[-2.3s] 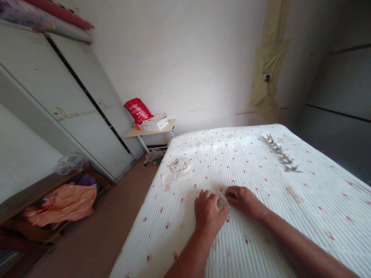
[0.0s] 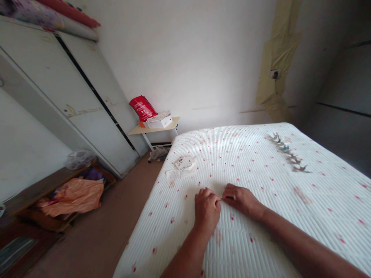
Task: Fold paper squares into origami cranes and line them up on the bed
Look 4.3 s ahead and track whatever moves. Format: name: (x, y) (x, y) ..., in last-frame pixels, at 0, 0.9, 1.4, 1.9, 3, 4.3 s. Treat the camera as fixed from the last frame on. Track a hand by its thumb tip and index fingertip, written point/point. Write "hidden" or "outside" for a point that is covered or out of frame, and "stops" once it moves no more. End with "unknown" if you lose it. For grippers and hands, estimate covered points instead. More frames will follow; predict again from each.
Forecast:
right hand: (226, 197)/(226, 204) (227, 197)/(224, 199) (227, 195)/(224, 195) (227, 196)/(224, 198) (227, 197)/(227, 193) (228, 196)/(227, 194)

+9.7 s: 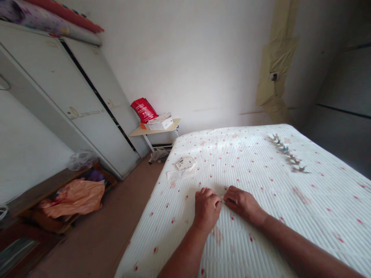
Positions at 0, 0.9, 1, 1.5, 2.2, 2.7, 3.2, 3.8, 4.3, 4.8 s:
left hand: (219, 202)/(221, 205) (217, 201)/(219, 203) (218, 201)/(219, 203) (219, 200)/(217, 200) (218, 201)/(217, 199) (218, 199)/(218, 199) (218, 198)/(219, 200) (229, 208)/(224, 202) (217, 202)/(222, 202) (221, 202)/(221, 205)
right hand: (228, 200)/(226, 205) (229, 197)/(227, 200) (229, 197)/(227, 200) (228, 198)/(227, 199) (230, 198)/(227, 197) (232, 199)/(223, 195) (231, 196)/(226, 201) (230, 197)/(222, 199) (229, 198)/(225, 202) (229, 199)/(228, 204)

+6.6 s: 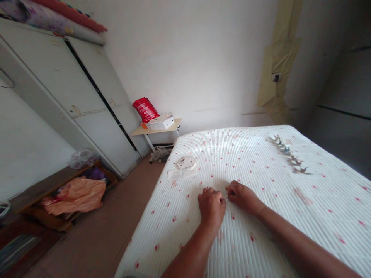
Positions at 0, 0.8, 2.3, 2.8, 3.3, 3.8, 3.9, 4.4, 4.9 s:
left hand: (220, 199)/(221, 202) (221, 200)/(221, 202) (223, 198)/(223, 201) (218, 197)/(220, 198) (220, 193)/(220, 193) (215, 194)/(218, 194) (213, 195)/(217, 193) (221, 195)/(218, 191) (219, 197)/(222, 192)

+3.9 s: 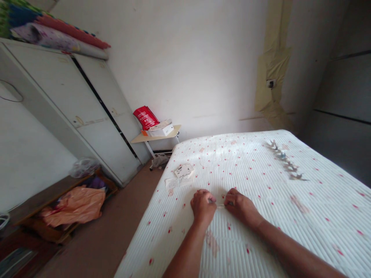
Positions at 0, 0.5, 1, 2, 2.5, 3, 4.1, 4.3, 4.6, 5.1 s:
small white folded origami paper: (220, 205) (221, 203) (223, 203) (222, 188) (225, 190) (226, 192) stops
left hand: (211, 204)/(214, 202) (219, 204)/(215, 200) (216, 206)/(219, 201) (220, 194)/(219, 194) (224, 196)/(222, 196) (224, 198)/(224, 197) (222, 198)/(225, 195) (222, 198)/(225, 194) (222, 198)/(225, 197) (221, 199)/(226, 197)
right hand: (230, 203)/(227, 208) (229, 203)/(227, 208) (233, 205)/(224, 202) (229, 193)/(230, 196) (227, 194)/(229, 198) (228, 195)/(231, 199) stops

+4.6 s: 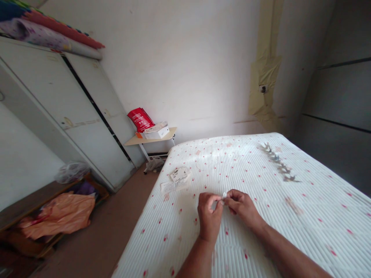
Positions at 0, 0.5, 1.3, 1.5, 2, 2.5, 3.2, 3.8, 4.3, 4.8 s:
right hand: (223, 198)/(228, 203) (223, 200)/(226, 203) (224, 201)/(226, 204) (224, 202)/(226, 204) (224, 201)/(225, 205) (224, 201)/(226, 204) (222, 203)/(225, 205) (223, 201)/(227, 207) (224, 200)/(221, 203) (225, 205)/(220, 205)

